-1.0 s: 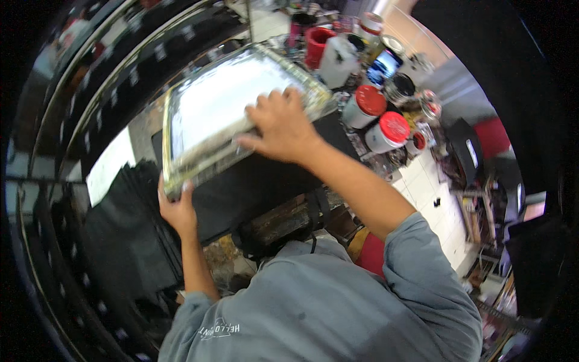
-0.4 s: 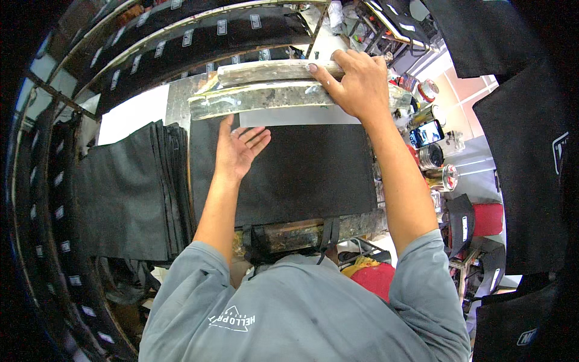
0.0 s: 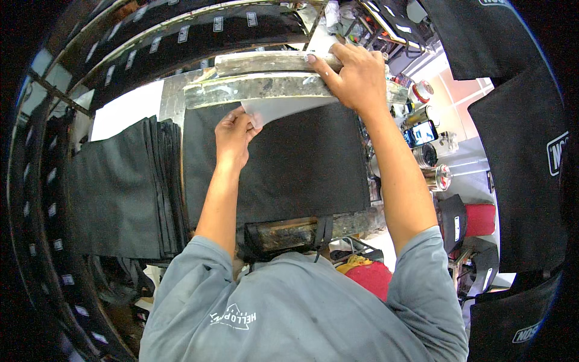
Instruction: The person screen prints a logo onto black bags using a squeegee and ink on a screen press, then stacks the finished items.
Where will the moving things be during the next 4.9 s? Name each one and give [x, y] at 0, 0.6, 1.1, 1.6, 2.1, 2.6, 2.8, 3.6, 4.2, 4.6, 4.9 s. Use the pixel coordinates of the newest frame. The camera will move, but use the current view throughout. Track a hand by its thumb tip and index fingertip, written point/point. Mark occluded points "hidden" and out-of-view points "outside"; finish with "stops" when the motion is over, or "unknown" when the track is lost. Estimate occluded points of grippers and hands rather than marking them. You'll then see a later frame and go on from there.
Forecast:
screen printing frame: [291, 87] [287, 90] [286, 91] [306, 53] [295, 62] [283, 71] [279, 75] [297, 103] [297, 93] [293, 93] [293, 77]
wooden squeegee: [288, 62] [282, 65] [281, 67] [327, 24] [323, 39] [318, 57] [304, 54] [290, 84] [292, 71] [290, 71] [288, 54]
translucent SIMPSON logo film: [285, 109] [275, 157] [274, 155] [163, 272] outside outside outside hidden hidden hidden hidden
left hand: [246, 113]/[251, 107] [232, 182]/[236, 176] [242, 173]/[240, 171] [147, 280]/[149, 275] outside outside outside [276, 228]/[268, 209] [296, 220]/[289, 190] [298, 221]/[288, 190] [307, 199]/[299, 175]
right hand: [310, 61]/[339, 61] [307, 65]/[335, 64] [312, 69]/[337, 62] [362, 38]/[344, 27] unknown

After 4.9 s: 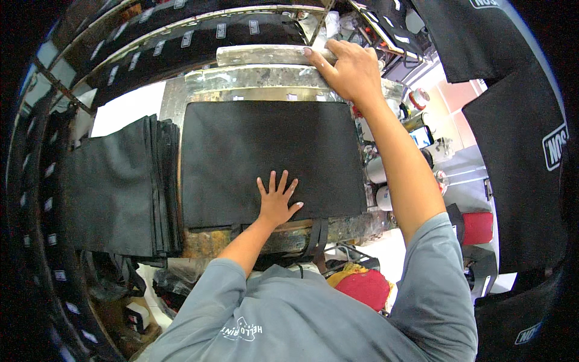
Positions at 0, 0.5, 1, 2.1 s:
screen printing frame: [289, 78] [292, 81] [286, 127] [280, 131]
wooden squeegee: [285, 56] [287, 58] [278, 148] [276, 167]
left hand: [302, 203]/[295, 180] [292, 184]/[279, 161] [204, 187]/[232, 187] [213, 189]/[241, 192]
right hand: [304, 55]/[331, 55] [302, 61]/[329, 62] [303, 156]/[304, 141] [306, 170]/[302, 154]

